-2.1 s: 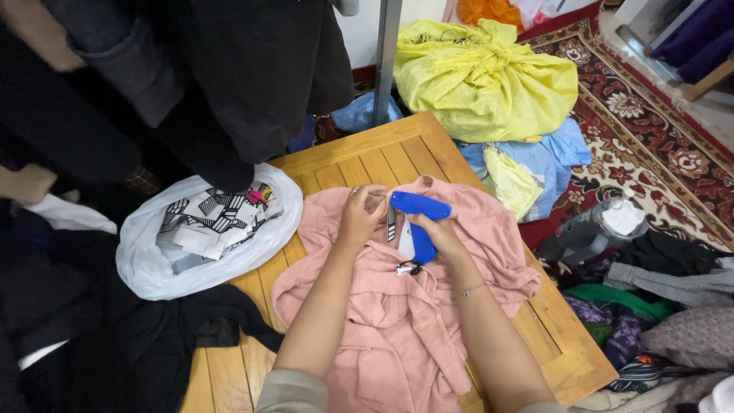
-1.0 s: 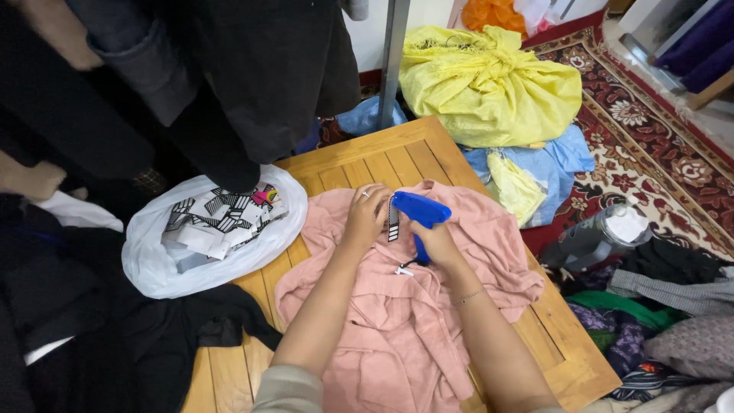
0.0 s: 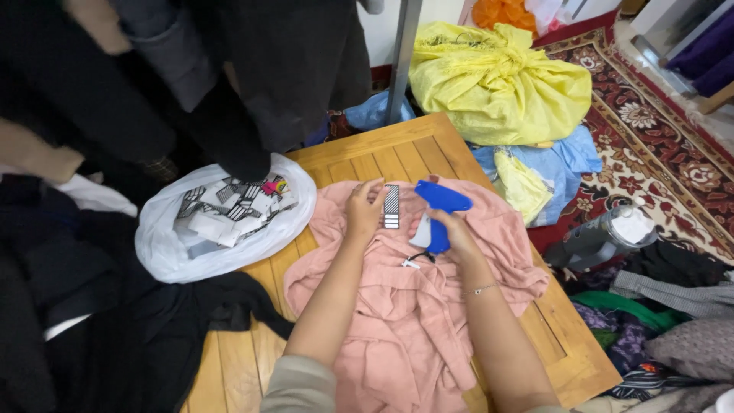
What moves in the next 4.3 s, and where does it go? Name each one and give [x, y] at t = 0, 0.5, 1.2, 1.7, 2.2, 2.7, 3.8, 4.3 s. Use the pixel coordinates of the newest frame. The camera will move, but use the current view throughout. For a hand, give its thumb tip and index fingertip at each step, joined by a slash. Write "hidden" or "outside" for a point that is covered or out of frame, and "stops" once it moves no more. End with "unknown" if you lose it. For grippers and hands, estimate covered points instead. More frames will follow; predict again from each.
blue and white tagging gun: [439, 209] [367, 204] [242, 226] [241, 233] [244, 234] [244, 233] [245, 228] [230, 240]
pink long-sleeved top: [411, 291] [376, 313] [356, 296] stops
clear plastic fastener strip: hidden hidden hidden hidden hidden hidden [188, 216] [169, 219]
left hand: [388, 189]/[382, 180] [310, 201]/[315, 192] [182, 230]/[185, 218] [182, 243]/[178, 207] [179, 224]/[176, 207] [163, 216]/[171, 213] [183, 219]/[185, 213] [174, 216]/[153, 207]
right hand: [413, 206]/[420, 210] [345, 217]/[359, 205] [199, 246]/[238, 233] [199, 251]/[228, 242] [203, 249]/[230, 243] [208, 249]/[233, 243] [212, 243]/[224, 242] [212, 259]/[213, 252]

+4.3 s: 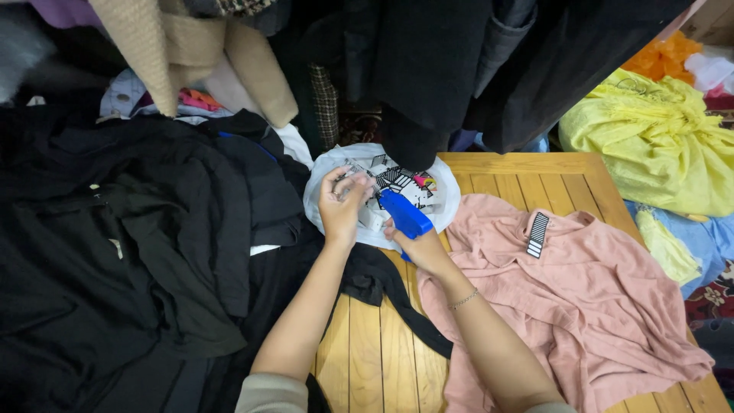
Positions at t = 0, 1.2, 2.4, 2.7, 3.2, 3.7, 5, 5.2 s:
blue and white tagging gun: [406, 217] [401, 220] [515, 217] [605, 239] [592, 246] [584, 245] [595, 244] [592, 243]
pink long-sleeved top: [550, 303] [550, 303] [550, 303] [558, 330] [547, 313] [547, 311] [531, 311] [536, 310]
black and white striped tag: [538, 234] [538, 234] [538, 234] [544, 233] [532, 232] [527, 225] [559, 240] [557, 241]
clear plastic fastener strip: [357, 182] [373, 181] [514, 157] [620, 182] [599, 193] [586, 190] [601, 192] [600, 191]
left hand: [364, 181]/[346, 168] [386, 191]/[376, 184] [474, 218]/[481, 203] [540, 217]/[544, 212] [550, 223]/[536, 205] [547, 216]/[535, 203] [533, 220]/[529, 210] [538, 220]/[536, 212]
right hand: [387, 229]/[386, 223] [389, 233]/[389, 227] [482, 213]/[496, 206] [580, 233]/[583, 237] [575, 244]/[574, 245] [565, 241]/[567, 245] [586, 241]/[570, 242] [585, 241]/[569, 242]

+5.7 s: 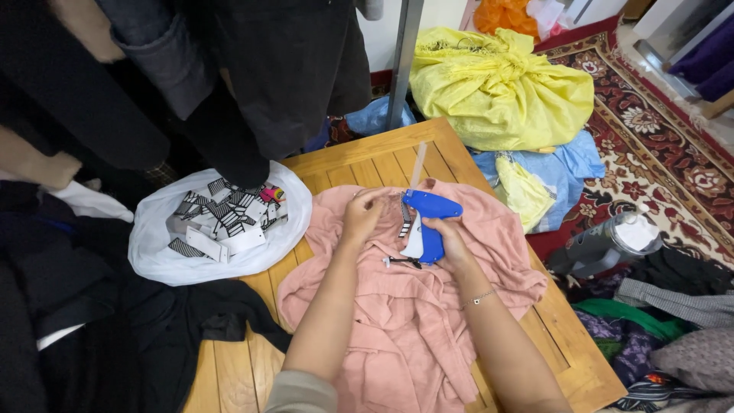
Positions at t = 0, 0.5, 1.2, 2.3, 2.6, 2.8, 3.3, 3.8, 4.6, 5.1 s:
black and white striped tag: [407, 220] [402, 223] [392, 224] [397, 227] [397, 227] [395, 226] [396, 226] [406, 224] stops
left hand: [381, 205]/[390, 190] [387, 203]/[389, 190] [382, 205]/[394, 182] [389, 206]/[394, 198] [389, 206]/[394, 199] [389, 206]/[392, 199] [391, 205]/[393, 193] [394, 213]/[406, 193] [397, 205]/[401, 190] [398, 203]/[395, 195]
right hand: [419, 217]/[414, 219] [411, 222]/[410, 219] [408, 220]/[415, 220] [407, 227]/[410, 233] [409, 227]/[411, 236] [406, 226]/[408, 236] [408, 226]/[409, 236] [412, 219]/[412, 232] [415, 219]/[415, 232] [418, 221]/[418, 235]

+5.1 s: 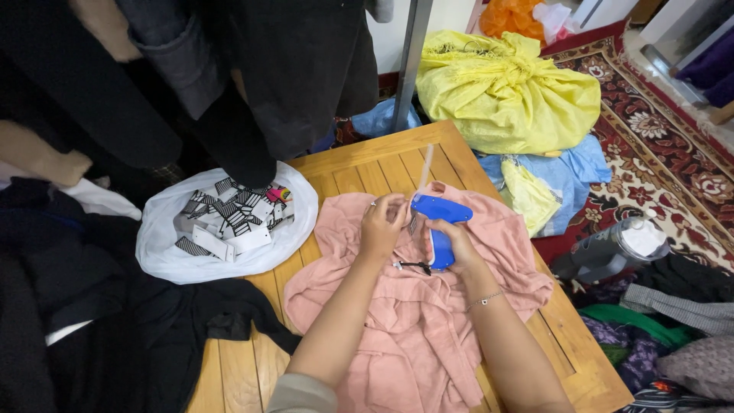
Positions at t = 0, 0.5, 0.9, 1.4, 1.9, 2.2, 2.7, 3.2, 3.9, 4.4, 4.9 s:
blue and white tagging gun: [439, 215] [437, 216] [436, 217] [434, 216] [445, 220] [441, 221] [386, 258] stops
pink long-sleeved top: [419, 296] [417, 297] [417, 297] [416, 297] [414, 295] [407, 308] [407, 308] [420, 309] [422, 309] stops
black and white striped tag: [413, 224] [410, 227] [410, 227] [409, 220] [393, 212] stops
clear plastic fastener strip: [427, 168] [422, 169] [421, 169] [413, 170] [440, 168] [436, 165] [351, 225] [347, 230] stops
left hand: [406, 204]/[403, 196] [402, 204]/[406, 198] [401, 205]/[404, 202] [394, 207]/[392, 201] [366, 196]/[370, 181] [364, 192]/[370, 177] [319, 280]/[327, 268] [326, 355]/[319, 305] [317, 358]/[323, 341] [304, 353]/[304, 362] [316, 374]/[307, 374]
right hand: [426, 222]/[425, 236] [423, 224]/[422, 238] [416, 225]/[419, 230] [415, 221]/[414, 225] [425, 218]/[425, 216] [429, 220]/[438, 212] [367, 266]/[404, 239] [334, 344]/[326, 320] [341, 339]/[341, 331] [350, 337]/[339, 336] [360, 330]/[345, 329]

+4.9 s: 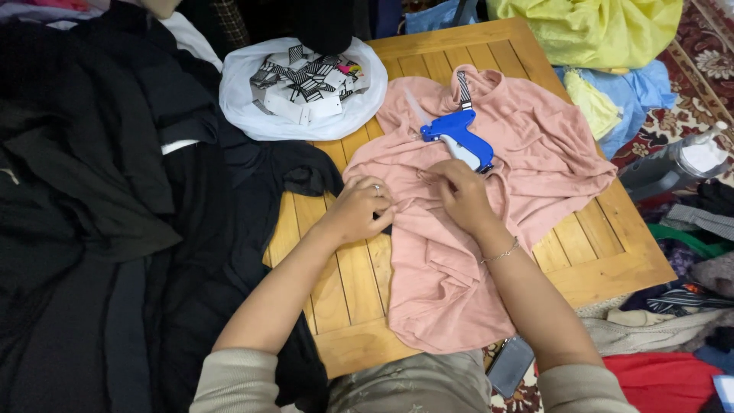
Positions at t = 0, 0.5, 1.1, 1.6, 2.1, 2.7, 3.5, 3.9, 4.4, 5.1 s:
pink long-sleeved top: [479, 197] [475, 201] [475, 200] [473, 200] [476, 201] [466, 199] [479, 195] [468, 198] [464, 200] [464, 213]
left hand: [396, 212]/[384, 215] [390, 206]/[392, 199] [389, 201]/[391, 197] [388, 205]/[391, 194] [345, 166]/[353, 154] [479, 247]/[492, 225] [489, 213]/[486, 178] [478, 208]/[472, 193] [421, 130]/[417, 102] [443, 111]/[427, 85]
right hand: [439, 177]/[426, 173] [388, 257]/[391, 248] [388, 296]/[386, 295] [370, 230]/[373, 230] [343, 113]/[338, 96] [503, 203]/[499, 191] [507, 203]/[509, 180] [494, 175]/[501, 181] [503, 145]/[515, 121] [508, 118]/[540, 99]

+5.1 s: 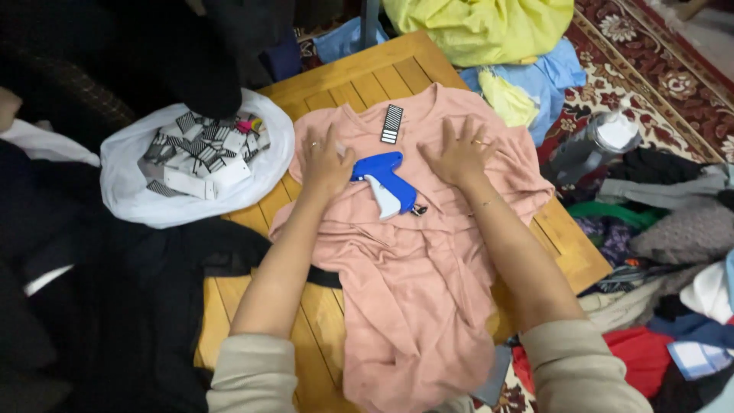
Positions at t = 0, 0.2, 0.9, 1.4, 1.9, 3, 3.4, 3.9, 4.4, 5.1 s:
pink long-sleeved top: [411, 233] [407, 211] [402, 167] [405, 174] [409, 177] [417, 171] [416, 175] [414, 175] [409, 176] [409, 167]
left hand: [354, 151]/[334, 125] [347, 130]/[321, 106] [320, 91]/[299, 69] [268, 155]/[275, 129] [358, 217]/[365, 183] [412, 268]/[414, 222] [349, 263]/[327, 218] [373, 261]/[355, 245] [327, 266]/[311, 273] [375, 260]/[388, 252]
right hand: [419, 147]/[447, 119] [413, 118]/[435, 93] [396, 72]/[405, 50] [440, 123]/[442, 101] [454, 161]/[458, 135] [497, 163]/[503, 140] [493, 167]/[495, 140] [494, 166]/[496, 142] stops

